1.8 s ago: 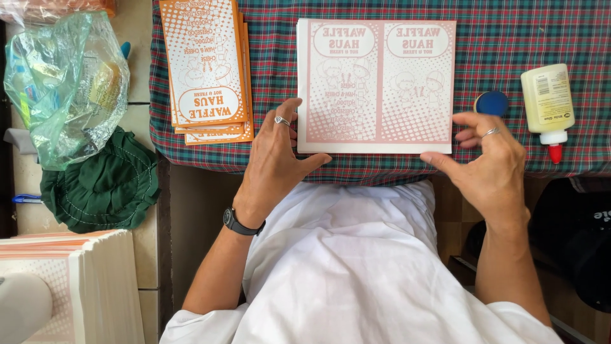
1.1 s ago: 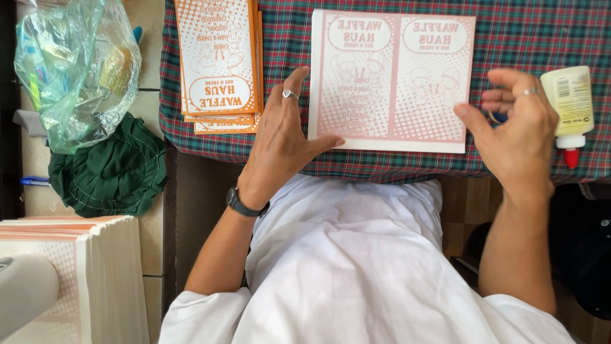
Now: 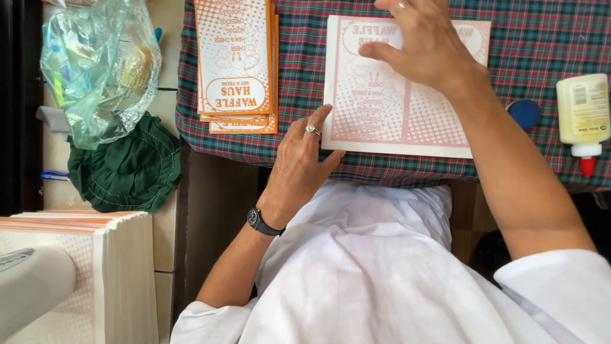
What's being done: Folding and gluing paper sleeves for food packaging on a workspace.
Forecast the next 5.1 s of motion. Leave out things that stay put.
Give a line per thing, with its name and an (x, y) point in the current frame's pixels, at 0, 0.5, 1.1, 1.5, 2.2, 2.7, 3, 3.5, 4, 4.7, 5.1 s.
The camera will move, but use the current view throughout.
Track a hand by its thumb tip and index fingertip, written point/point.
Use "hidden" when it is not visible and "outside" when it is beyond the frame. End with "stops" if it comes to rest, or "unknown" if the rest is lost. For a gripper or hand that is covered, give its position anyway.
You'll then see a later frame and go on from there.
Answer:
left hand: (339, 151)/(326, 106) (339, 151)/(327, 106) (338, 149)/(331, 109) (340, 147)/(334, 134) (340, 146)/(335, 135) (341, 143)/(336, 136) (341, 147)/(334, 136) (339, 147)/(335, 138) (344, 146)/(333, 137) stops
right hand: (363, 51)/(377, 4) (365, 57)/(374, 4) (460, 162)/(483, 135) (464, 155)/(479, 138) (462, 154)/(477, 141) (441, 155)/(461, 134) (405, 149)/(412, 139) (404, 152)/(409, 140) (411, 139)/(411, 139) (403, 144)/(409, 145) (405, 138)/(411, 142)

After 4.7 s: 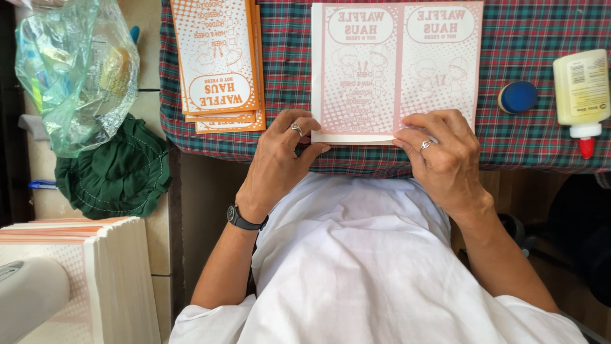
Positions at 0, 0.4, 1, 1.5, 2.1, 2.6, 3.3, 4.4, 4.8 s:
left hand: (326, 141)/(317, 127) (327, 142)/(317, 132) (322, 121)/(317, 127) (323, 123)/(313, 132) (324, 124)/(314, 133) (340, 133)/(334, 137) (340, 151)/(370, 126) (382, 180)/(409, 127) (380, 180)/(409, 126)
right hand: (394, 135)/(400, 136) (395, 129)/(403, 132) (395, 122)/(402, 123) (391, 128)/(402, 124) (393, 128)/(403, 122) (394, 127)/(402, 124) (395, 128)/(405, 123) (441, 132)/(450, 126) (444, 127)/(454, 121)

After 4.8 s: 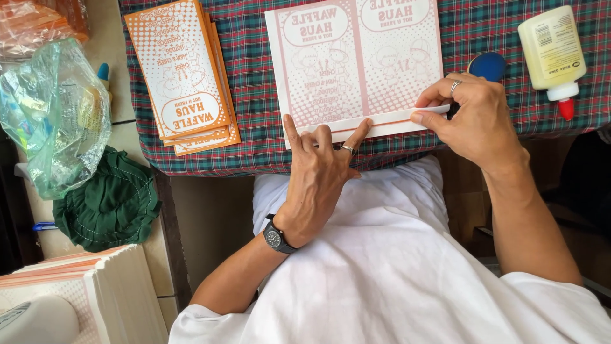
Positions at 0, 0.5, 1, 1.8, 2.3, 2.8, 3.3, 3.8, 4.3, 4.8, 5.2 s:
Waffle Haus printed paper sleeve sheet: (357, 63) (357, 61) (356, 66) (352, 63) (352, 64) (341, 70) (340, 68) (348, 67) (348, 63) (350, 63) (347, 67)
round blue cap: (487, 68) (487, 68) (394, 125) (425, 115) (386, 125) (352, 131) (318, 130) (278, 130) (277, 121) (255, 121) (255, 121)
left hand: (360, 175)/(374, 119) (359, 175)/(375, 119) (359, 174)/(373, 120) (359, 168)/(370, 119) (356, 172)/(364, 120) (336, 166)/(308, 123) (334, 155)/(319, 125) (287, 139)/(278, 129) (284, 132)/(276, 120) (291, 133)/(289, 143) (279, 134)/(277, 151)
right hand: (412, 114)/(420, 106) (462, 99)/(449, 90) (382, 136)/(386, 126) (407, 122)/(417, 112) (372, 137)/(376, 127) (343, 146)/(347, 119) (340, 150)/(344, 129) (348, 139)/(349, 132) (348, 137)/(348, 130) (346, 142)/(350, 130) (340, 145)/(350, 130)

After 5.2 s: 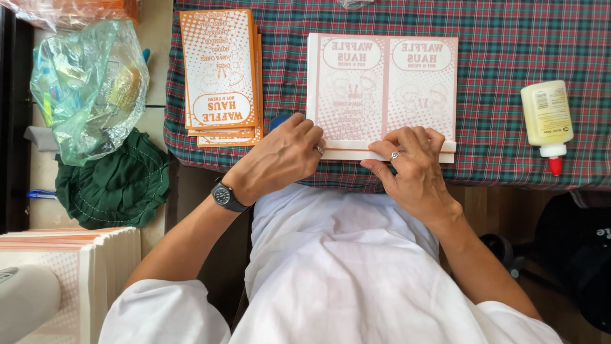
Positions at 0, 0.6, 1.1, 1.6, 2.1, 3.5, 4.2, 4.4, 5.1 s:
Waffle Haus printed paper sleeve sheet: (382, 93) (392, 96) (383, 81) (378, 72) (381, 77) (377, 76) (380, 76) (383, 76) (378, 78)
left hand: (307, 140)/(303, 155) (328, 136)/(346, 113) (373, 141)/(366, 143) (369, 147)/(368, 161) (412, 153)/(399, 143) (411, 134)/(402, 137) (394, 149)/(388, 136) (353, 136)/(345, 132) (332, 130)/(318, 138)
right hand: (362, 160)/(373, 148) (381, 148)/(379, 155) (428, 126)/(424, 120) (432, 143)/(437, 141) (423, 147)/(429, 144) (430, 141)/(436, 141) (426, 162)/(419, 156) (405, 167)/(401, 145) (390, 167)/(389, 142)

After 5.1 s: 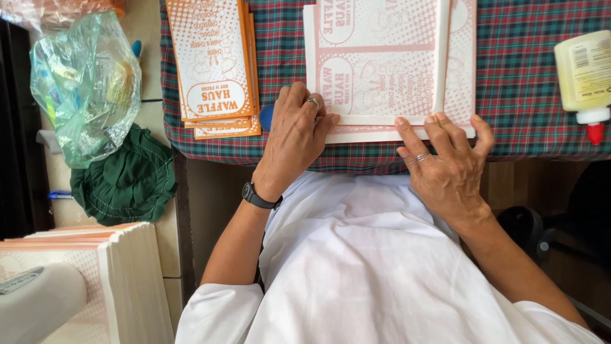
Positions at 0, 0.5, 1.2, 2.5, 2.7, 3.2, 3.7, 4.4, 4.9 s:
Waffle Haus printed paper sleeve sheet: (381, 50) (379, 51) (380, 49) (377, 50) (381, 48) (377, 51) (377, 50) (381, 50) (375, 69)
round blue cap: (269, 117) (269, 117) (276, 117) (391, 122) (347, 119) (355, 119) (392, 120) (468, 123) (521, 103)
left hand: (334, 112)/(320, 122) (306, 108)/(316, 107) (291, 120)/(278, 102) (407, 143)/(410, 127) (353, 132)/(363, 110) (364, 134)/(371, 110) (393, 132)/(391, 112) (378, 150)/(366, 122) (381, 156)/(375, 140)
right hand: (399, 148)/(397, 121) (399, 145)/(399, 122) (393, 149)/(398, 122) (396, 158)/(455, 109) (400, 152)/(456, 104) (390, 160)/(436, 110) (396, 162)/(400, 124) (449, 130)/(470, 115) (507, 110)/(514, 102)

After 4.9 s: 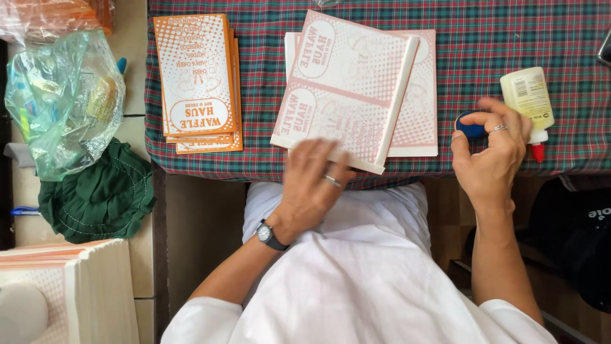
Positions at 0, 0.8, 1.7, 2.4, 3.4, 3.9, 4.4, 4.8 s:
Waffle Haus printed paper sleeve sheet: (346, 93) (348, 142) (348, 182) (341, 178) (345, 181) (375, 57) (353, 91) (352, 92)
left hand: (354, 170)/(347, 155) (390, 197)/(392, 190) (359, 155)/(354, 147) (347, 149)/(335, 146) (348, 162)/(339, 154) (345, 118)/(355, 103) (328, 150)/(328, 148) (332, 148)/(329, 149)
right hand: (461, 131)/(465, 124) (401, 147)/(403, 138) (384, 181)/(383, 152) (394, 182)/(409, 167) (391, 183)/(405, 165) (418, 109)/(419, 115) (382, 143)/(378, 147) (380, 141)/(377, 147)

